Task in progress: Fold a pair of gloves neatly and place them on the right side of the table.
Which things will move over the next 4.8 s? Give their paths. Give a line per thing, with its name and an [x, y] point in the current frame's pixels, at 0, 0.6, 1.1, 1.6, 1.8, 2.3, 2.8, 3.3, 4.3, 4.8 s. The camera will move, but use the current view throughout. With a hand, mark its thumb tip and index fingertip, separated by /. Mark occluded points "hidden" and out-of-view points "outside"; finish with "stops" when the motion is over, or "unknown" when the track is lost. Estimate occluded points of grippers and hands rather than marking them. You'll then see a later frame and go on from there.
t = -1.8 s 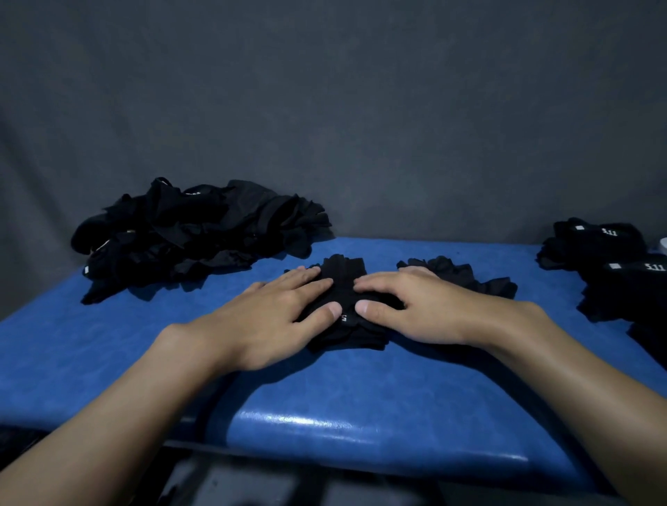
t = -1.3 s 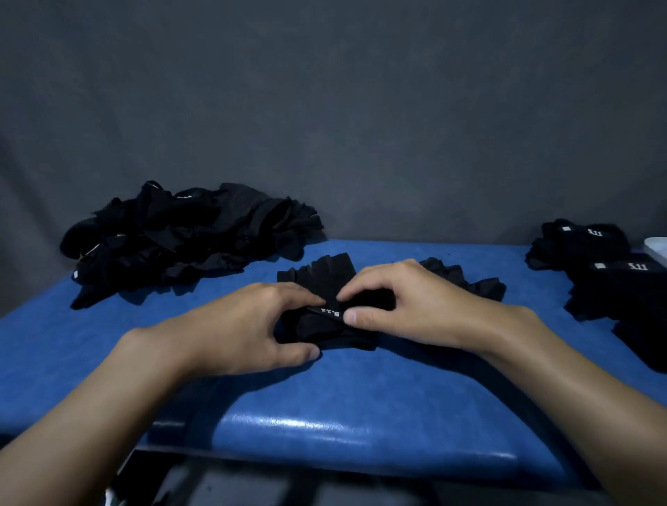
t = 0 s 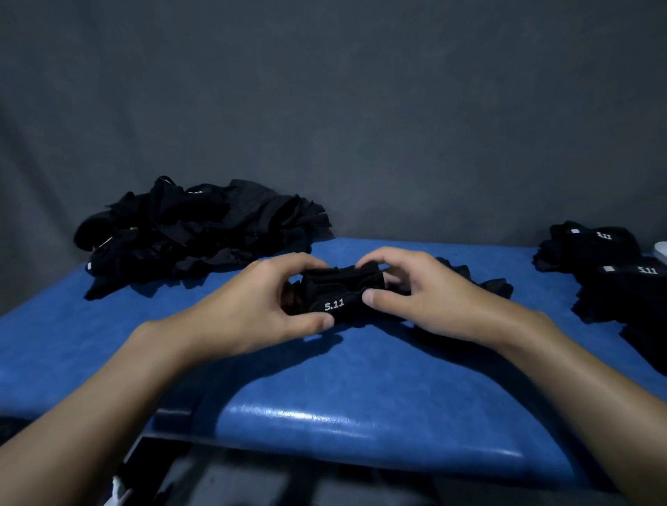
pair of black fingerless gloves: [340, 293] [339, 293] [334, 291] [332, 291] [331, 292] [322, 318] [436, 390] outside outside outside
left hand: [333, 317]/[337, 277] [321, 280]/[316, 280] [317, 278]/[321, 253] [323, 303]/[322, 270] [322, 307]/[317, 276] [300, 342]/[306, 304] [413, 411]/[420, 367] outside outside outside
right hand: [360, 294]/[353, 278] [360, 271]/[356, 255] [353, 292]/[343, 258] [347, 292]/[341, 258] [345, 294]/[341, 254] [337, 328]/[329, 282] [472, 427]/[448, 347] outside outside outside

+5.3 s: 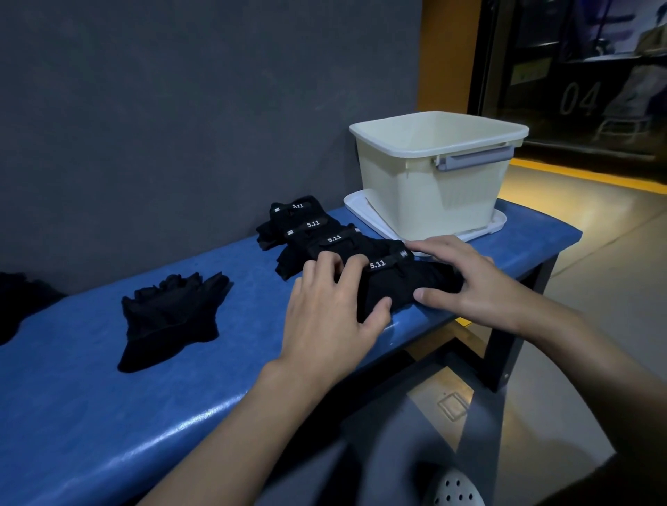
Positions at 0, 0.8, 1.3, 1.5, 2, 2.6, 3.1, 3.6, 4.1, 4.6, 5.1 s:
pair of black fingerless gloves: [398, 283] [393, 279] [378, 280] [378, 280] [378, 280] [378, 280] hidden hidden hidden hidden hidden
black fingerless glove with grey palm: [172, 319] [172, 319] [172, 319] [172, 319] [158, 317] [64, 363] [38, 398] stops
black fingerless glove with 5.11 logo: outside outside outside outside outside outside outside outside outside [39, 316] [43, 314]
left hand: [385, 298]/[361, 262] [376, 297]/[353, 264] [316, 283]/[303, 263] [201, 306]/[199, 302] [142, 359]/[143, 350] [27, 404]/[24, 416] outside outside outside outside outside
right hand: [410, 290]/[401, 240] [400, 289]/[394, 236] [372, 289]/[357, 240] [261, 324]/[245, 280] [167, 350]/[158, 316] [88, 391]/[76, 367] outside outside outside [55, 331]/[26, 332] [17, 347]/[3, 321]

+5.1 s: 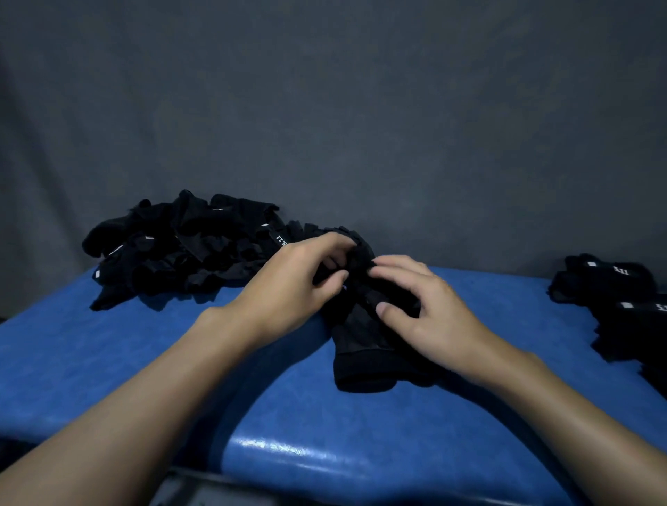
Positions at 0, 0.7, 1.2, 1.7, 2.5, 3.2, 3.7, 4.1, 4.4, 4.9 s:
black fingerless glove with 5.11 logo: [360, 271] [390, 287] [398, 279] [375, 309] [368, 316] [368, 317] [369, 318] [375, 319] stops
left hand: [346, 273]/[356, 243] [379, 235]/[382, 227] [366, 253]/[358, 229] [357, 266]/[348, 245] [347, 297]/[339, 277] [352, 294]/[342, 261] [351, 301]/[335, 268] [388, 338]/[382, 299] [401, 358]/[393, 303] [397, 362]/[392, 304]
right hand: [377, 303]/[363, 272] [433, 271]/[435, 249] [438, 263]/[441, 231] [414, 303]/[425, 277] [384, 307]/[376, 300] [391, 310]/[383, 298] [400, 308]/[387, 287] [416, 323]/[404, 293] [429, 306]/[418, 302] [421, 304]/[421, 304]

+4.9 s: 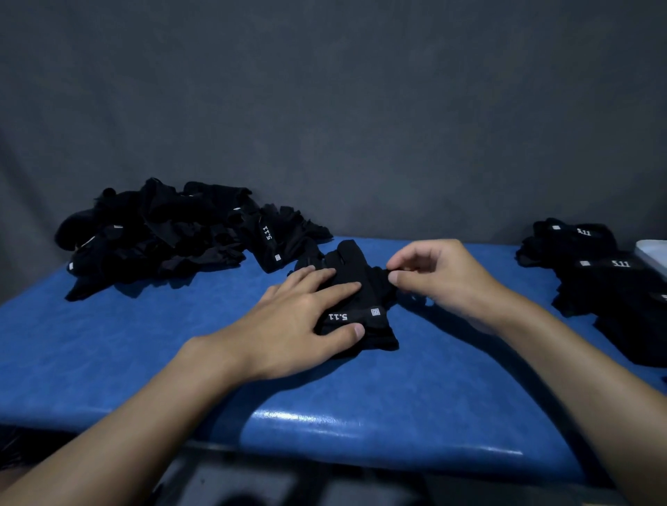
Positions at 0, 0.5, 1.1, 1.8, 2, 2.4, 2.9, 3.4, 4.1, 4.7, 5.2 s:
black fingerless glove with grey palm: [369, 340] [369, 340] [355, 345] [357, 358] [358, 360] [358, 360] [360, 362] [359, 364] [356, 365] [354, 362] [362, 350]
black fingerless glove with 5.11 logo: [351, 290] [353, 290] [346, 298] [346, 309] [350, 308] [351, 310] [350, 312] [350, 313] [349, 314] [351, 313] [357, 315]
left hand: [362, 329]/[360, 276] [359, 316]/[358, 278] [336, 309]/[323, 272] [338, 328]/[319, 279] [334, 325]/[326, 276] [344, 346]/[356, 303] [339, 364]/[354, 310] [333, 360]/[353, 322] [325, 371]/[354, 327] [332, 387]/[352, 325] [344, 358]/[359, 322]
right hand: [387, 274]/[387, 274] [391, 264]/[385, 260] [368, 304]/[359, 290] [373, 320]/[365, 298] [385, 320]/[376, 296] [391, 361]/[373, 320] [388, 345]/[379, 319] [388, 340]/[383, 337] [388, 382]/[372, 346] [391, 350]/[374, 339] [391, 336]/[386, 338]

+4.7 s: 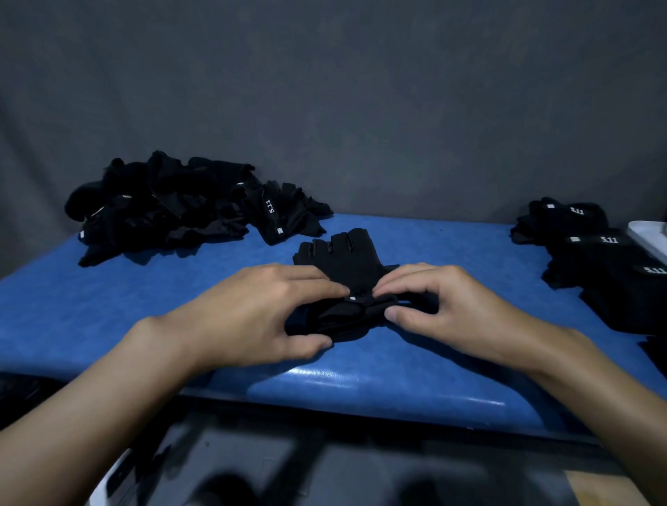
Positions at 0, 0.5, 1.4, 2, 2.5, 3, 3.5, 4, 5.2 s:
black fingerless glove with grey palm: [351, 324] [359, 313] [349, 286] [345, 283] [351, 281] [419, 254] [455, 228] [455, 226] [458, 223]
black fingerless glove with 5.11 logo: [349, 278] [354, 278] [347, 267] [343, 266] [351, 268] [422, 242] [459, 218] [457, 216] [460, 213]
left hand: [330, 342]/[350, 290] [342, 316]/[357, 285] [328, 254]/[325, 248] [332, 254]/[318, 230] [337, 285]/[333, 260] [406, 254]/[399, 234] [448, 229]/[438, 210] [443, 224]/[436, 204] [443, 219]/[441, 196]
right hand: [385, 313]/[371, 302] [386, 299]/[381, 301] [367, 244]/[368, 250] [363, 268]/[355, 243] [363, 291]/[357, 250] [429, 261]/[425, 224] [464, 227]/[474, 204] [464, 226]/[476, 203] [462, 225]/[484, 195]

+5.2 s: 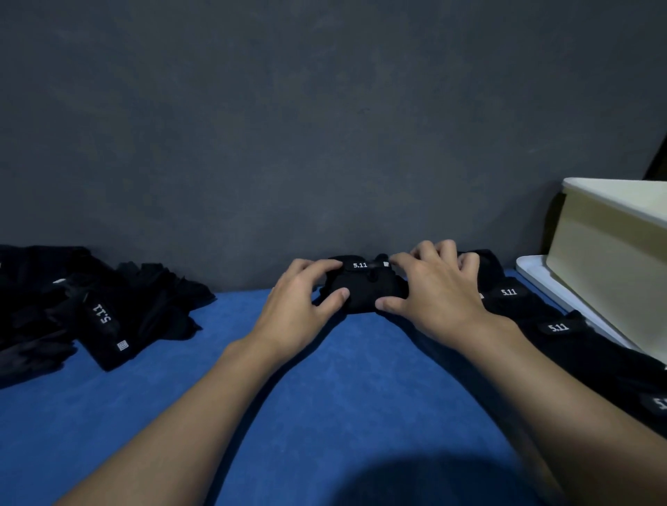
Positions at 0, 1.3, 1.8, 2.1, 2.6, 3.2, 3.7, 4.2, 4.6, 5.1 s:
black fingerless glove: [133, 311] [137, 322] [168, 355] [144, 346] [211, 375] [218, 387] [210, 372] [190, 370] stops
left hand: [345, 289]/[340, 261] [61, 325]/[91, 300] [135, 350]/[124, 337] [104, 335]/[110, 286] [159, 360]/[174, 324] [172, 366]/[174, 351] [156, 358]/[157, 330] [149, 400]/[189, 343] [156, 413]/[177, 330] [170, 418]/[181, 328]
right hand: [367, 293]/[385, 255] [173, 340]/[182, 318] [193, 362]/[192, 325] [203, 334]/[191, 295] [243, 273]/[231, 255] [231, 328]/[243, 292] [222, 371]/[231, 322] [179, 431]/[185, 401] [188, 421]/[208, 410] [203, 413]/[226, 410]

